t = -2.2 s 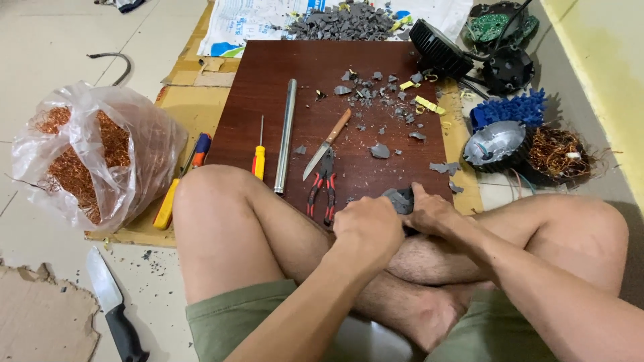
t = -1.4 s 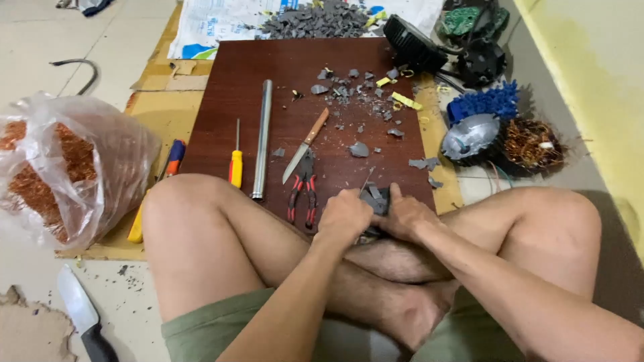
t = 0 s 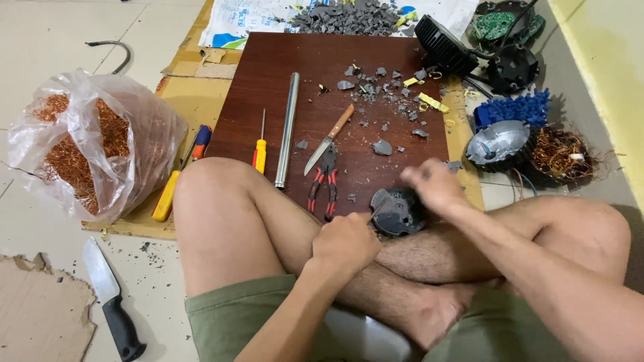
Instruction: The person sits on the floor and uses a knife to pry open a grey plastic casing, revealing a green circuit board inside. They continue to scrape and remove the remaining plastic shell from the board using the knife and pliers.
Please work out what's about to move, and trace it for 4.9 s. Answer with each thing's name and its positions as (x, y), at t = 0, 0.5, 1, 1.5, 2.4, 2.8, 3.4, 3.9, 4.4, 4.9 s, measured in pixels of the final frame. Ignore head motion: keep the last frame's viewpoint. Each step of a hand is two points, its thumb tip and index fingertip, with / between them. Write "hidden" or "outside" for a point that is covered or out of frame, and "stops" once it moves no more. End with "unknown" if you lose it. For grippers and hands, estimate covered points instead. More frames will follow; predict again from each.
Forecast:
round green circuit board in grey coating: (396, 214) (388, 208) (391, 201) (389, 202) (388, 208) (389, 209) (388, 211) (390, 210) (389, 207) (389, 205)
round black plastic cover: (399, 210) (390, 204) (393, 198) (392, 199) (390, 205) (390, 206) (390, 208) (392, 207) (391, 204) (390, 202)
left hand: (364, 231)/(366, 228) (363, 231)/(359, 233) (391, 236)/(390, 241) (360, 202)/(361, 204) (350, 243)/(354, 251) (351, 240)/(352, 248) (350, 244)/(355, 246) (352, 243)/(355, 245) (352, 245)/(358, 243) (373, 238)/(367, 224)
right hand: (400, 176)/(417, 180) (383, 226)/(397, 186) (394, 218)/(411, 195) (379, 217)/(409, 192) (378, 212)/(385, 180) (378, 215)/(388, 182) (375, 219)/(389, 186) (388, 208)/(393, 200) (382, 218)/(395, 183) (384, 211)/(402, 186)

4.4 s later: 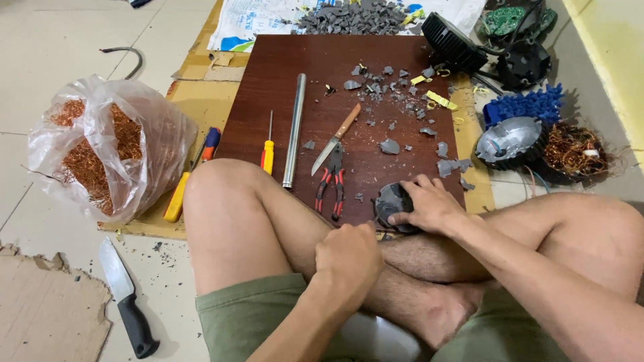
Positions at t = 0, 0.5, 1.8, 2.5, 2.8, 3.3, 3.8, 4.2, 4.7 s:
round green circuit board in grey coating: (396, 209) (396, 207) (407, 204) (404, 217) (403, 219) (409, 220) (406, 218) (408, 217) (408, 210)
round black plastic cover: (399, 206) (397, 204) (407, 201) (405, 214) (404, 216) (410, 217) (407, 215) (408, 214) (407, 204)
thin metal prying screwdriver: (374, 232) hidden hidden (379, 216) (379, 218) (382, 216) (380, 214) (383, 213) (379, 210)
jagged grey coating fragment: hidden hidden hidden hidden hidden (405, 197) (405, 195) (407, 193) (435, 164)
left hand: (359, 247)/(365, 245) (380, 241)/(374, 226) (386, 215)/(394, 221) (369, 243)/(376, 233) (371, 251)/(374, 236) (369, 244)/(377, 236) (370, 238)/(376, 231) (375, 234)/(382, 227) (371, 220)/(380, 213)
right hand: (389, 220)/(402, 185) (391, 213)/(410, 188) (400, 214)/(421, 188) (399, 210)/(398, 190) (398, 214)/(397, 194) (402, 212)/(397, 190) (405, 202)/(403, 198) (407, 200)/(406, 198) (436, 151)/(438, 152)

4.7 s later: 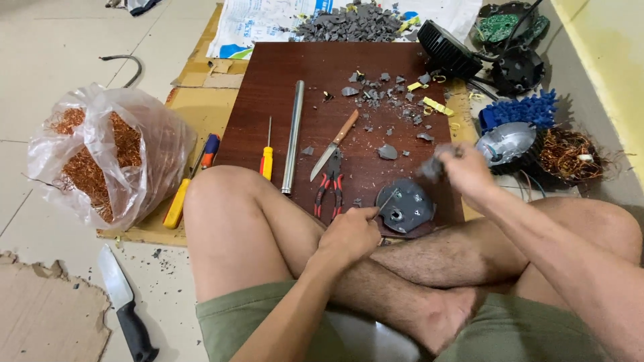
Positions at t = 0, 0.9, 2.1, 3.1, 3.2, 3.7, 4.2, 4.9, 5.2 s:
round green circuit board in grey coating: (406, 212) hidden (400, 198) (407, 200) stops
round black plastic cover: (404, 206) (396, 188) (415, 119) stops
thin metal prying screwdriver: (376, 212) (362, 198) (382, 217) (393, 213) (395, 212) (395, 210) (392, 207) (387, 203) (383, 210)
jagged grey coating fragment: (432, 167) (418, 157) stops
left hand: (369, 223)/(378, 215) (359, 210)/(362, 199) (369, 239)/(377, 230) (384, 237)/(389, 219) (385, 233)/(391, 219) (393, 226)/(399, 217) (372, 212)/(381, 212) (379, 219)/(391, 211) (374, 219)/(386, 213)
right hand: (432, 154)/(435, 155) (399, 184)/(412, 179) (393, 215)/(413, 180) (398, 213)/(426, 183) (399, 213)/(427, 182) (401, 213)/(428, 183) (397, 215)/(427, 186) stops

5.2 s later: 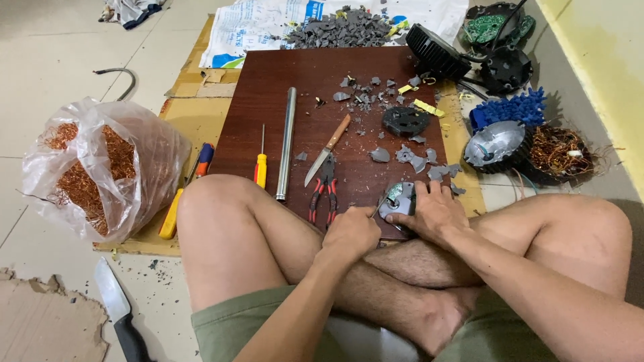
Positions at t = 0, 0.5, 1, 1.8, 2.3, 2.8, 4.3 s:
round green circuit board in grey coating: (399, 202) (398, 202) (398, 216) (397, 215) (396, 216) (394, 217) (392, 202)
thin metal prying screwdriver: (375, 211) (370, 211) (365, 211) (377, 231) (376, 231) (384, 233) (389, 218)
left hand: (366, 221)/(379, 214) (361, 220)/(371, 213) (361, 217)/(368, 208) (373, 254)/(373, 245) (367, 253)/(374, 246) (372, 253)/(375, 248) (383, 237)/(393, 226)
right hand: (388, 218)/(419, 186) (388, 218)/(417, 186) (390, 201)/(395, 173) (402, 187)/(407, 196) (412, 181)/(420, 183) (410, 225)/(420, 199) (404, 209)/(413, 193)

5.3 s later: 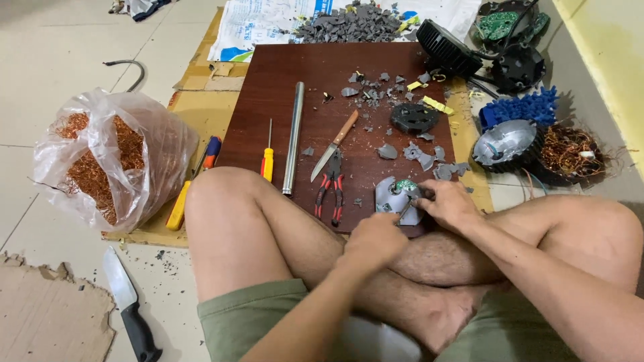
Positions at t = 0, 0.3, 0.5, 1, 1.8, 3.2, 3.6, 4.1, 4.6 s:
round green circuit board in grey coating: (399, 200) (398, 199) (396, 199) (394, 189) (396, 193) (387, 188) (380, 179) (385, 202) (387, 205)
thin metal prying screwdriver: (401, 215) (393, 220) (394, 221) (393, 221) (379, 210) (385, 207) hidden hidden hidden
left hand: (386, 237)/(395, 229) (389, 245)/(400, 229) (385, 234)/(396, 226) (386, 233)/(394, 225) (370, 227)/(377, 225) (386, 218)/(390, 219) (366, 205)/(368, 202) (366, 235)/(366, 231) (357, 239)/(364, 248)
right hand: (419, 203)/(417, 188) (420, 199)/(419, 190) (418, 199)/(421, 197) (422, 188)/(422, 196) (416, 197)/(423, 200) (394, 222)/(409, 191) (403, 190)/(409, 168) (398, 204)/(395, 198) (401, 200)/(406, 205)

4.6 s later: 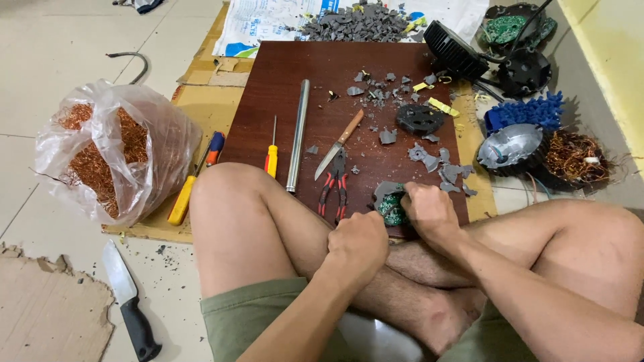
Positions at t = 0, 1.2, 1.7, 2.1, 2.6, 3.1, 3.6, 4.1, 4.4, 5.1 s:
thin metal prying screwdriver: hidden (373, 210) (369, 217) (373, 220) (378, 220) (377, 219) (378, 215) (376, 213) (382, 231) hidden
left hand: (363, 236)/(370, 245) (368, 231)/(368, 232) (357, 241)/(363, 240) (358, 240)/(364, 238) (360, 241)/(370, 237) (362, 239)/(369, 238) (367, 232)/(373, 226) (367, 235)/(369, 226) (365, 242)/(372, 233) (373, 243)/(371, 233)
right hand: (407, 199)/(411, 203) (418, 186)/(418, 177) (412, 197)/(408, 187) (419, 194)/(415, 191) (423, 194)/(426, 195) (418, 211)/(420, 208) (418, 200)/(420, 201) (395, 207)/(403, 169) (386, 220)/(415, 199) (390, 224)/(414, 201)

